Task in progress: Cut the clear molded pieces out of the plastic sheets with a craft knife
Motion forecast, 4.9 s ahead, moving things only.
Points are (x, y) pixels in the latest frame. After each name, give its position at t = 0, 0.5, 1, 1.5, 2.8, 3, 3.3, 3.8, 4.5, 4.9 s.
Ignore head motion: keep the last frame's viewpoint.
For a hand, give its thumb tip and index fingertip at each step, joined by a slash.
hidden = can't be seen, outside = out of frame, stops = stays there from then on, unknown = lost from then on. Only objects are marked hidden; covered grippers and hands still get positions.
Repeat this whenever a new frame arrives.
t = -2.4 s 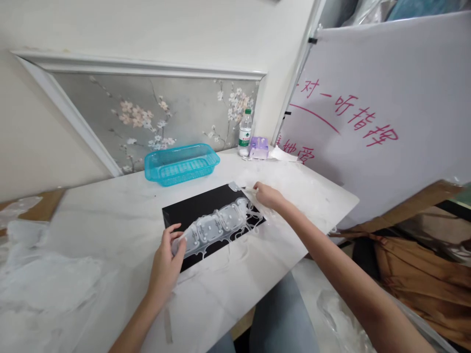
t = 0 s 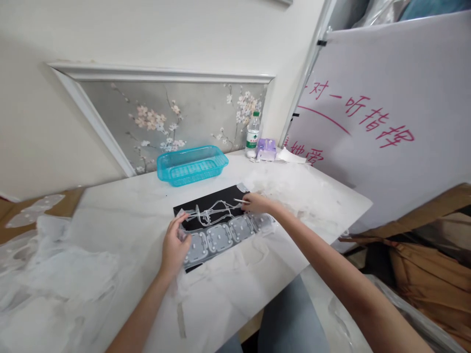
white craft knife: (242, 201) (242, 194) (251, 178) (264, 170) (238, 210) (239, 194) (245, 207) hidden hidden hidden
clear molded plastic sheet: (222, 234) (222, 233) (222, 230) (222, 229) (218, 227) (217, 222) (219, 218) stops
left hand: (187, 235)/(189, 216) (187, 231)/(187, 225) (187, 232)/(187, 226) (187, 232)/(187, 225) (180, 222)/(178, 222) (187, 226)/(189, 223) (202, 244)/(202, 223) (196, 250)/(198, 224) (192, 246)/(197, 226) (193, 245)/(196, 225)
right hand: (240, 204)/(244, 203) (239, 195)/(239, 190) (245, 185)/(249, 184) (254, 177)/(258, 175) (241, 211)/(238, 209) (239, 197)/(240, 192) (243, 213)/(244, 217) (223, 233)/(223, 235) (215, 236)/(210, 241) (215, 231)/(215, 237)

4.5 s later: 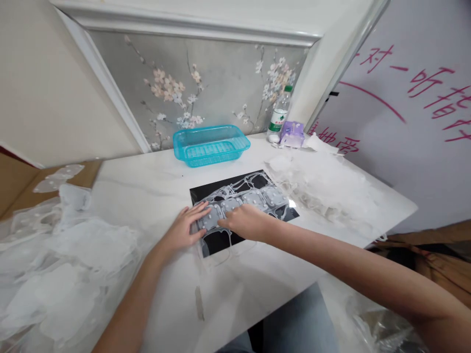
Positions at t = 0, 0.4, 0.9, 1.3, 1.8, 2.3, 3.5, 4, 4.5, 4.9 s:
left hand: (208, 229)/(213, 209) (209, 229)/(212, 208) (212, 229)/(213, 207) (209, 227)/(216, 208) (226, 231)/(236, 225) (228, 230)/(238, 224) (222, 229)/(233, 226) (227, 227)/(234, 225) (253, 222)/(254, 212) (253, 221)/(252, 213)
right hand: (234, 222)/(227, 226) (234, 217)/(233, 223) (227, 219)/(223, 223) (247, 208)/(241, 211) (256, 214)/(250, 215) (257, 214)/(251, 215) (278, 204)/(269, 204) (280, 205)/(272, 207) (274, 204)/(271, 210) (281, 198)/(280, 204)

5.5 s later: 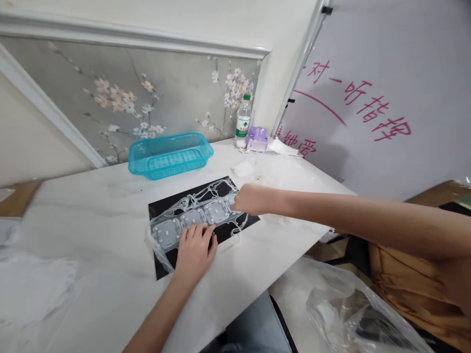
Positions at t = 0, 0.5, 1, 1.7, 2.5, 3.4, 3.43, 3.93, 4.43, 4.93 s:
white craft knife: hidden hidden hidden (262, 189) (196, 246) (195, 255) (196, 256) (196, 243) (192, 248) (183, 233)
clear molded plastic piece: hidden hidden hidden hidden (161, 240) (161, 240) (161, 240) (159, 235) (156, 235) (168, 214)
left hand: (213, 236)/(214, 227) (242, 230)/(241, 218) (242, 229)/(240, 214) (203, 235)/(207, 225) (157, 256)/(164, 236) (159, 254)/(160, 228) (159, 254)/(160, 228) (161, 253)/(153, 224) (161, 247)/(150, 226) (149, 241)/(136, 247)
right hand: (245, 204)/(242, 208) (255, 204)/(250, 207) (256, 203)/(251, 206) (260, 191)/(252, 196) (171, 258)/(175, 255) (165, 257)/(172, 251) (165, 256)/(173, 251) (165, 242)/(171, 243) (162, 248)/(167, 245) (153, 238)/(155, 237)

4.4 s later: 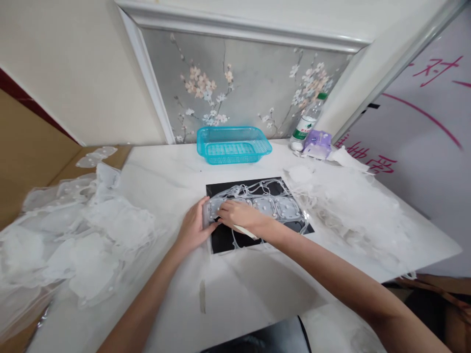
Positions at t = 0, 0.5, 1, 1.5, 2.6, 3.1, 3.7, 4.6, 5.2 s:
white craft knife: (244, 230) (243, 213) (240, 219) (318, 142) (261, 197) (273, 233) (261, 233) (326, 174) (255, 196)
clear molded plastic sheet: (255, 207) (256, 208) (256, 209) (252, 210) (249, 215) (254, 210) (254, 208) (251, 210) (239, 210)
clear molded plastic piece: (215, 208) (231, 192) (247, 176) (265, 158) (221, 180) stops
clear molded plastic piece: hidden hidden hidden (236, 204) (231, 215) (233, 214) (231, 212) (238, 175) (243, 151)
clear molded plastic piece: hidden hidden hidden (255, 209) (256, 218) (258, 211) (255, 208) (251, 204) (244, 205)
left hand: (216, 220)/(209, 199) (212, 212)/(201, 213) (214, 214)/(207, 228) (208, 219)/(199, 229) (209, 219)/(206, 229) (219, 219)/(214, 219) (223, 222)/(218, 225) (219, 223)/(212, 232) (219, 220)/(212, 229)
right hand: (219, 221)/(220, 220) (220, 210)/(217, 210) (220, 213)/(217, 213) (284, 147)/(282, 151) (236, 186)/(234, 176) (245, 225)/(239, 228) (240, 228)/(239, 231) (288, 168)/(280, 172) (245, 171)/(241, 160)

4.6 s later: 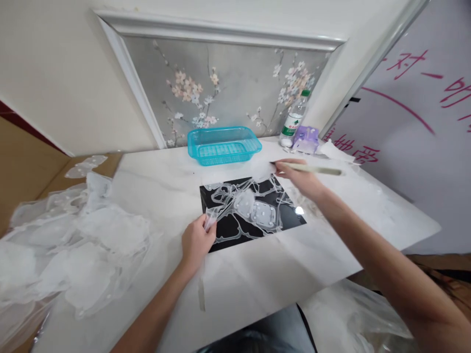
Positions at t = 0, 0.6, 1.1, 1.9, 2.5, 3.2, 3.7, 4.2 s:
white craft knife: (309, 168) (245, 193) (241, 229) (304, 217) (293, 193) stops
clear molded plastic sheet: (244, 208) (234, 209) (231, 206) (241, 205) (238, 202) (228, 208) (227, 204) (220, 205)
clear molded plastic piece: (229, 175) (233, 151) (215, 176) stops
clear molded plastic piece: (244, 202) (237, 204) (232, 202) (231, 205) (227, 205) (212, 211) (225, 209) (305, 172)
clear molded plastic piece: (263, 214) hidden hidden (256, 205) (256, 203) hidden hidden (226, 214)
left hand: (214, 224)/(208, 232) (213, 221)/(207, 230) (211, 218)/(206, 227) (202, 215)/(202, 222) (212, 216)/(212, 217) (212, 219)/(217, 221) (216, 219)/(219, 223) (203, 211)/(209, 220)
right hand: (276, 164)/(269, 169) (235, 170)/(231, 160) (241, 207)/(231, 199) (303, 195)/(296, 192) (225, 218)/(226, 218) (214, 223)/(211, 218) (227, 203)/(224, 208) (309, 164)/(298, 163)

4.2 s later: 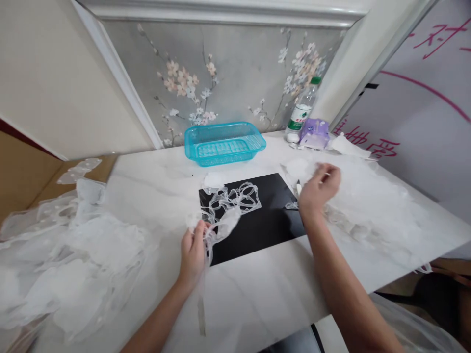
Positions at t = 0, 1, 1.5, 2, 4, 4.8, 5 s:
clear molded plastic piece: (318, 174) hidden hidden hidden (235, 172) (230, 174) (226, 175)
clear molded plastic piece: (227, 223) (221, 217) (222, 228) (319, 186) hidden hidden hidden
left hand: (201, 221)/(209, 230) (213, 225)/(209, 229) (215, 232)/(216, 222) unknown
right hand: (323, 164)/(309, 162) (228, 215)/(227, 217) (220, 224)/(218, 228) (326, 176)/(319, 176) (369, 185)/(357, 180) (233, 170)/(238, 168) (227, 164)/(231, 162)

